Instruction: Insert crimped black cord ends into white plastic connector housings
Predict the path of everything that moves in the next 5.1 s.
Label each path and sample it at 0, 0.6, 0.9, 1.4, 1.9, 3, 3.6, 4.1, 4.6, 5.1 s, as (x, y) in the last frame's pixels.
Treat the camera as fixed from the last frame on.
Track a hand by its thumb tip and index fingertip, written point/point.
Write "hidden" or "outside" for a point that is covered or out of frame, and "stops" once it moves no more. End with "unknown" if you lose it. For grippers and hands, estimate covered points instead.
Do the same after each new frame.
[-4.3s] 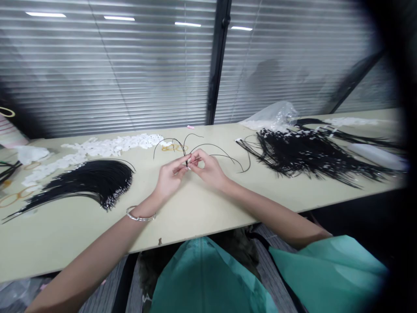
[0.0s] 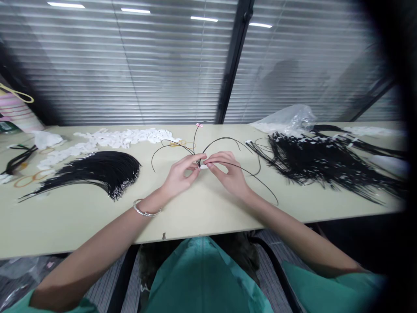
single crimped black cord: (247, 171) (243, 181) (242, 185) (243, 187) (242, 186) (242, 188) (243, 179) (243, 178) (243, 177) (243, 171)
right hand: (210, 164)/(205, 164) (209, 168)/(203, 167) (208, 169)/(204, 167) (208, 169)/(207, 166) (207, 170)/(204, 167) (207, 170)/(206, 168) (207, 170)/(204, 171) stops

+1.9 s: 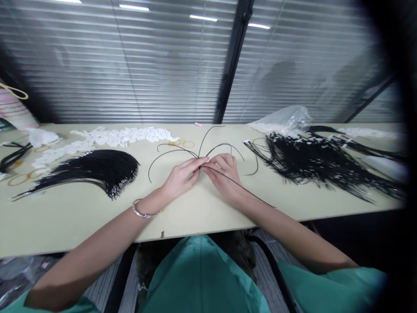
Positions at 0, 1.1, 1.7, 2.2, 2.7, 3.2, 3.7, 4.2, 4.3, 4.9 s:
black cord bundle with white connector: (199, 156) (199, 156) (200, 156) (200, 157) (200, 157) (200, 158) (201, 159) (202, 161) (204, 161) (214, 157)
single crimped black cord: (240, 185) (240, 186) (241, 178) (241, 177) (241, 176) (241, 170) (242, 170) (244, 171) (246, 171) (249, 172)
left hand: (198, 171)/(209, 159) (197, 171)/(209, 159) (198, 173)/(209, 158) (199, 174)/(208, 158) (199, 174)/(208, 159) (199, 174)/(207, 158) (199, 174)/(208, 159) (202, 175)/(208, 152) (204, 174)/(204, 148) (201, 168)/(202, 164)
right hand: (205, 169)/(203, 167) (206, 169)/(204, 167) (205, 169)/(203, 170) (204, 170)/(203, 171) (204, 170)/(204, 173) (204, 167)/(204, 171) (204, 167)/(204, 171) (202, 170)/(206, 173) (204, 168)/(206, 172) (211, 161)/(209, 159)

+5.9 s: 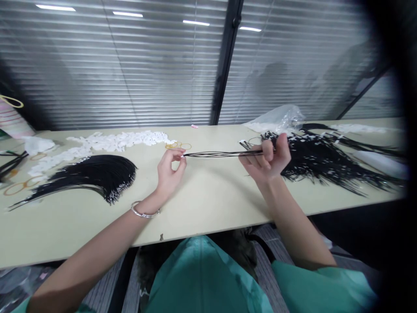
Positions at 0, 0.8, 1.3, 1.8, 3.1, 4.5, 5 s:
black cord bundle with white connector: (222, 154) (224, 148) (207, 155) (186, 148) (179, 156) (188, 146) (191, 151)
left hand: (184, 158)/(184, 156) (196, 166)/(196, 164) (207, 188)/(204, 186) (191, 164)/(191, 161) (191, 160)/(191, 161) (170, 150)/(171, 151) (197, 165)/(197, 163)
right hand: (283, 133)/(268, 161) (273, 143)/(259, 149) (230, 149)/(224, 134) (207, 165)/(200, 155) (200, 173)/(202, 173) (218, 153)/(215, 154) (209, 163)/(206, 160)

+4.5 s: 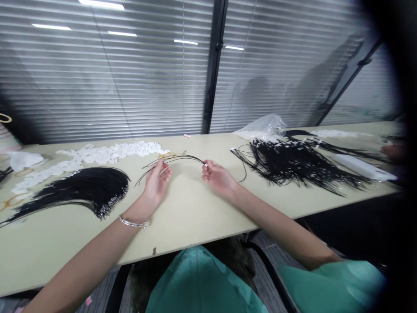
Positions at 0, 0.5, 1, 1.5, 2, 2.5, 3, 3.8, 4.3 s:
black cord bundle with white connector: (180, 156) (182, 161) (176, 169) (166, 164) (156, 163) (149, 164) (150, 165) (166, 164) (166, 168)
white plastic connector housing: hidden hidden hidden hidden hidden hidden (172, 155) (193, 177) (195, 177)
left hand: (162, 161)/(163, 162) (189, 175)/(189, 173) (193, 181)/(192, 175) (187, 175)/(185, 172) (177, 170)/(174, 169) (171, 169)/(168, 170) (172, 169)/(169, 169) (186, 179)/(186, 179) (185, 180)/(185, 179)
right hand: (209, 162)/(207, 163) (200, 172)/(197, 169) (195, 180)/(189, 174) (197, 178)/(192, 170) (186, 172)/(178, 170) (166, 158)/(163, 154) (174, 158)/(171, 155) (193, 180)/(191, 177) (194, 182)/(190, 176)

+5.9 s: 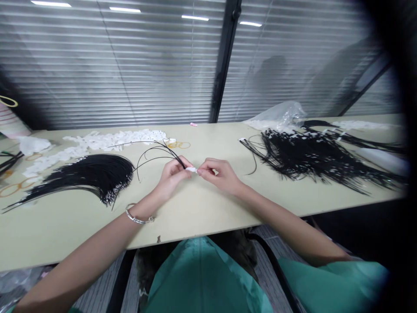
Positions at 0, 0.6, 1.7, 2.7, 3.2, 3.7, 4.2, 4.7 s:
white plastic connector housing: (197, 170) (199, 163) (204, 170) (198, 167) (197, 168) (196, 167) (204, 165) (203, 164)
right hand: (199, 172)/(200, 176) (202, 162)/(201, 170) (203, 162)/(206, 170) (203, 164)/(208, 167) (201, 168)/(206, 169) (198, 171)/(202, 168) (198, 169)/(197, 166) (199, 169)/(197, 165)

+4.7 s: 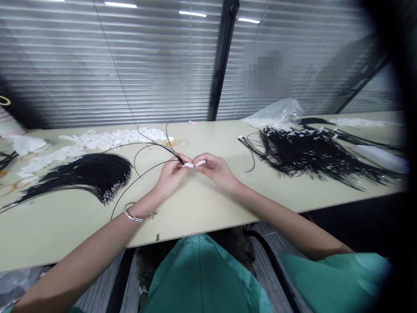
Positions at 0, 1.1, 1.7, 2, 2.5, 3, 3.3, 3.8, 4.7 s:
black cord bundle with white connector: (171, 153) (172, 152) (172, 151) (172, 151) (172, 151) (167, 157) (164, 162) stops
right hand: (197, 167)/(195, 164) (200, 163)/(192, 161) (200, 163)/(193, 162) (200, 164)/(194, 163) (201, 163)/(198, 163) (202, 165)/(201, 166) (203, 167)/(203, 169) (198, 173)/(198, 168) (200, 165)/(201, 161)

